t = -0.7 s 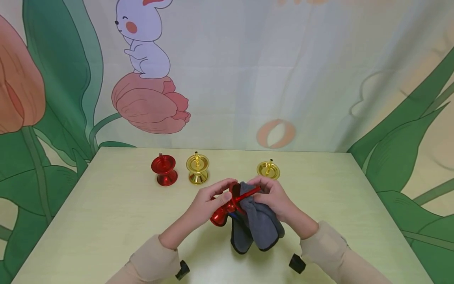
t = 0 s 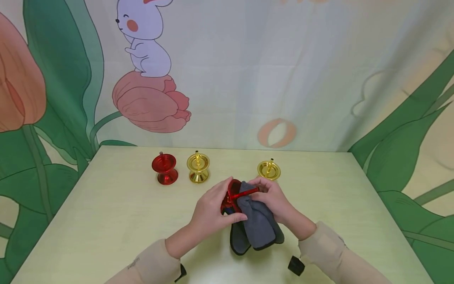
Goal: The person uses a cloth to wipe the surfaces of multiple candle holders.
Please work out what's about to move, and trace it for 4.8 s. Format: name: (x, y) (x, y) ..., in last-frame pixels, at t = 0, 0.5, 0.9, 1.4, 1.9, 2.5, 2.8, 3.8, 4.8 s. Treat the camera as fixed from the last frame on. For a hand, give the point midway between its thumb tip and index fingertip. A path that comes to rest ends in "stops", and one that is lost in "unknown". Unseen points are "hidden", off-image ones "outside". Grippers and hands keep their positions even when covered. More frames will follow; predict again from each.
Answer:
red candle holder: (231, 199) (229, 202) (231, 191) (230, 191) (229, 205) (229, 205) (221, 189) (229, 185) (232, 188)
dark grey cloth: (255, 221) (256, 222) (256, 216) (255, 218) (259, 219) (260, 204) (252, 198) (246, 211) (252, 211)
left hand: (239, 191) (240, 196) (234, 183) (237, 186) (240, 197) (234, 194) (222, 177) (227, 176) (224, 169)
right hand: (246, 187) (246, 189) (248, 182) (246, 183) (245, 189) (251, 175) (255, 176) (248, 185) (252, 180)

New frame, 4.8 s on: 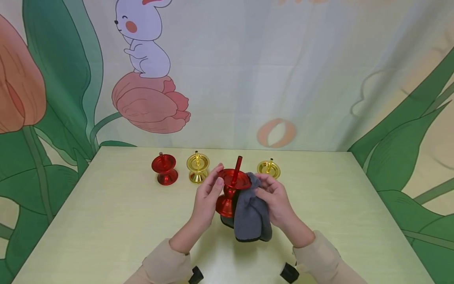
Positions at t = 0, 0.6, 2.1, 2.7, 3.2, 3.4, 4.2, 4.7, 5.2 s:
red candle holder: (231, 189) (233, 194) (237, 190) (237, 198) (245, 211) (247, 206) (237, 165) (235, 168) (232, 170)
dark grey cloth: (251, 211) (252, 216) (257, 211) (260, 216) (266, 225) (270, 219) (286, 202) (291, 205) (292, 205)
left hand: (223, 169) (227, 170) (232, 181) (237, 189) (246, 200) (246, 193) (236, 159) (235, 160) (232, 163)
right hand: (251, 180) (249, 182) (253, 181) (252, 184) (250, 186) (256, 182) (284, 175) (288, 178) (289, 179)

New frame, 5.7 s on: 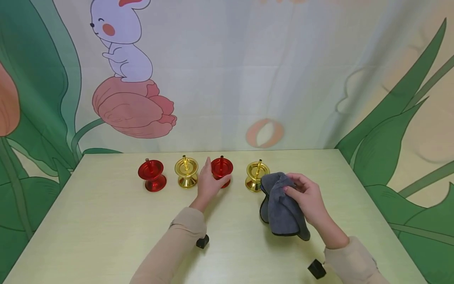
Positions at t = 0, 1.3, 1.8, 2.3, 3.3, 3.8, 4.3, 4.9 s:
gold candle holder: (257, 174) (258, 175) (258, 179) (256, 187) (248, 196) (243, 196) (245, 199) (240, 197)
dark grey cloth: (283, 206) (298, 208) (298, 208) (292, 199) (272, 204) (270, 206) (281, 192) (269, 201)
left hand: (220, 163) (256, 168) (257, 171) (256, 179) (252, 185) (252, 186) (251, 189) (248, 188)
right hand: (280, 179) (295, 180) (294, 179) (289, 172) (265, 178) (269, 180) (279, 164) (252, 181)

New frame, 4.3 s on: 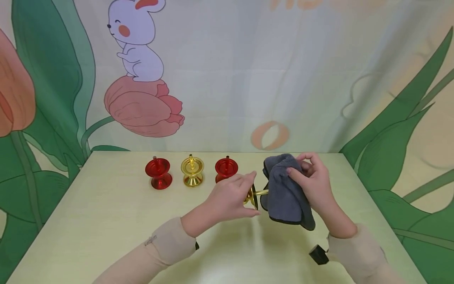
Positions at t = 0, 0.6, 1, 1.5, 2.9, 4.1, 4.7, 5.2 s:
gold candle holder: (252, 196) (247, 194) (243, 195) (249, 203) (240, 198) (242, 204) (236, 206) (234, 201)
dark grey cloth: (286, 192) (274, 201) (271, 203) (276, 219) (269, 215) (268, 219) (263, 222) (270, 212)
left hand: (256, 189) (253, 187) (251, 189) (255, 194) (247, 194) (248, 194) (243, 200) (238, 195)
right hand: (285, 164) (258, 181) (252, 191) (253, 192) (249, 196) (247, 191) (244, 201) (254, 182)

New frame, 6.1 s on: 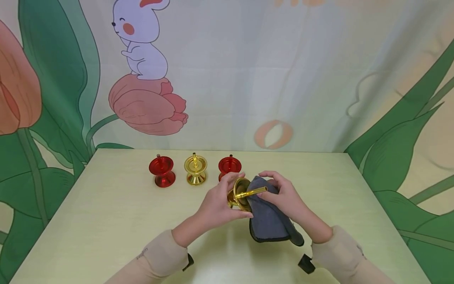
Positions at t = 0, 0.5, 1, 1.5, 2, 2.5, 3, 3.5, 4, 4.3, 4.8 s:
gold candle holder: (240, 196) (239, 201) (239, 201) (240, 209) (243, 198) (239, 207) (243, 194) (242, 208) (245, 195) (244, 195) (256, 193)
dark grey cloth: (270, 213) (269, 219) (267, 220) (270, 222) (269, 221) (272, 223) (270, 218) (275, 224) (274, 218) (274, 218) (303, 203)
left hand: (245, 191) (247, 192) (245, 183) (244, 184) (249, 191) (248, 191) (248, 188) (249, 194) (249, 187) (250, 191) (258, 183)
right hand: (255, 181) (254, 184) (253, 183) (253, 187) (256, 183) (254, 187) (257, 182) (256, 189) (259, 183) (259, 183) (292, 169)

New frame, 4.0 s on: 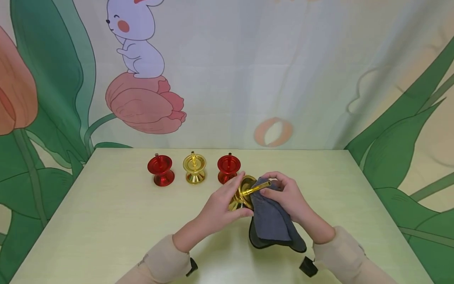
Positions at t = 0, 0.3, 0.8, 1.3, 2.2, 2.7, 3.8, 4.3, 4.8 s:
gold candle holder: (244, 194) (243, 194) (255, 192) (259, 182) (265, 171) (260, 169) (254, 180) (253, 177) (253, 175)
dark grey cloth: (273, 217) (273, 217) (302, 201) (356, 195) (293, 195) (278, 199) (276, 199) (274, 198) (270, 200)
left hand: (247, 186) (249, 190) (256, 182) (259, 171) (260, 157) (253, 156) (245, 161) (241, 158) (252, 163)
right hand: (258, 182) (258, 182) (291, 167) (348, 162) (297, 169) (279, 172) (277, 168) (276, 168) (272, 168)

